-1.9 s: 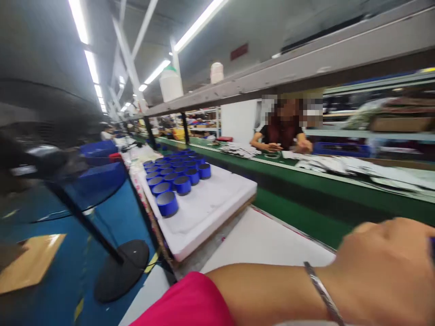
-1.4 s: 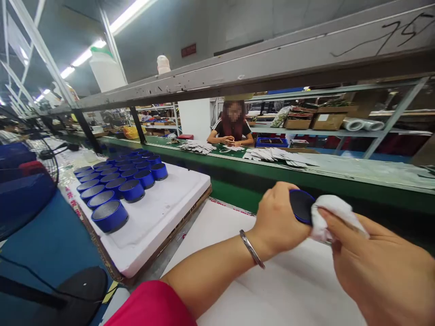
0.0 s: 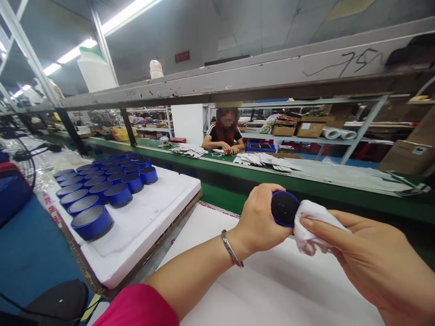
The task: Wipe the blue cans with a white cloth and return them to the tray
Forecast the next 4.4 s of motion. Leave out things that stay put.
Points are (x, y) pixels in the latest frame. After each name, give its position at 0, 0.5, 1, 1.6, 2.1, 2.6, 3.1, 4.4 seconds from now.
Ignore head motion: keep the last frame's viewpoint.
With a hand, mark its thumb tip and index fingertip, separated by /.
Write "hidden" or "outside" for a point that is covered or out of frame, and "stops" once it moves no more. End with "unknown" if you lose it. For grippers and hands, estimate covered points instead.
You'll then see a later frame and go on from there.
blue can with dark ends: (285, 208) (284, 207) (293, 210) (289, 209) (286, 208) (289, 210) (283, 205) (298, 210)
white cloth: hidden (316, 225) (332, 228) (322, 232) (316, 234) (319, 228) (313, 230) (318, 241)
left hand: (302, 221)/(282, 193) (303, 224)/(283, 193) (313, 224)/(288, 193) (301, 222)/(283, 192) (300, 223)/(283, 193) (301, 222)/(282, 195) (295, 221)/(278, 193) (312, 226)/(287, 192)

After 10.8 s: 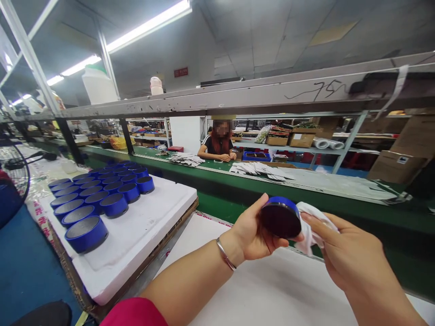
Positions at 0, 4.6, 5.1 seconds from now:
blue can with dark ends: (281, 217) (197, 194) (197, 194)
white cloth: (313, 226) (250, 260) (250, 260)
left hand: (266, 192)/(293, 215) (234, 238)/(237, 228) (245, 246)/(236, 241)

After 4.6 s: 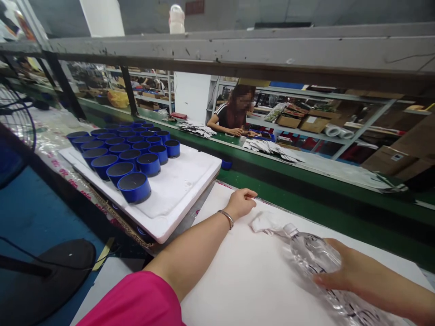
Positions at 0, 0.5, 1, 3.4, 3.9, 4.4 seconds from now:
blue can with dark ends: (135, 187) (135, 187) (135, 187) (173, 183) (300, 182) (304, 198)
white cloth: (267, 223) (267, 223) (271, 220) hidden hidden (329, 197)
left hand: (254, 206)/(258, 197) (265, 212)/(257, 208) (265, 221)/(261, 214) (189, 196)/(170, 178) (316, 206)/(310, 174) (309, 217)/(310, 188)

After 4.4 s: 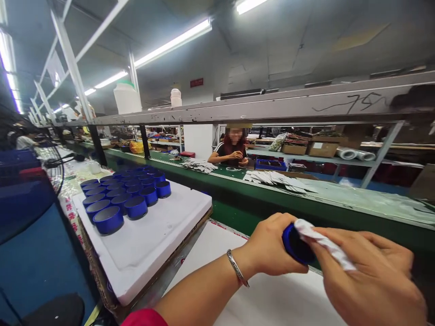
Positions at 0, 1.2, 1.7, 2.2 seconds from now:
blue can with dark ends: (298, 244) (291, 238) stops
white cloth: (323, 243) (305, 253) (311, 253) (318, 252)
left hand: (307, 271)/(301, 231) (312, 277)/(301, 230) (313, 272)/(302, 226) (315, 282)/(303, 234)
right hand: (315, 241)/(303, 233) (312, 245)/(297, 239) unknown

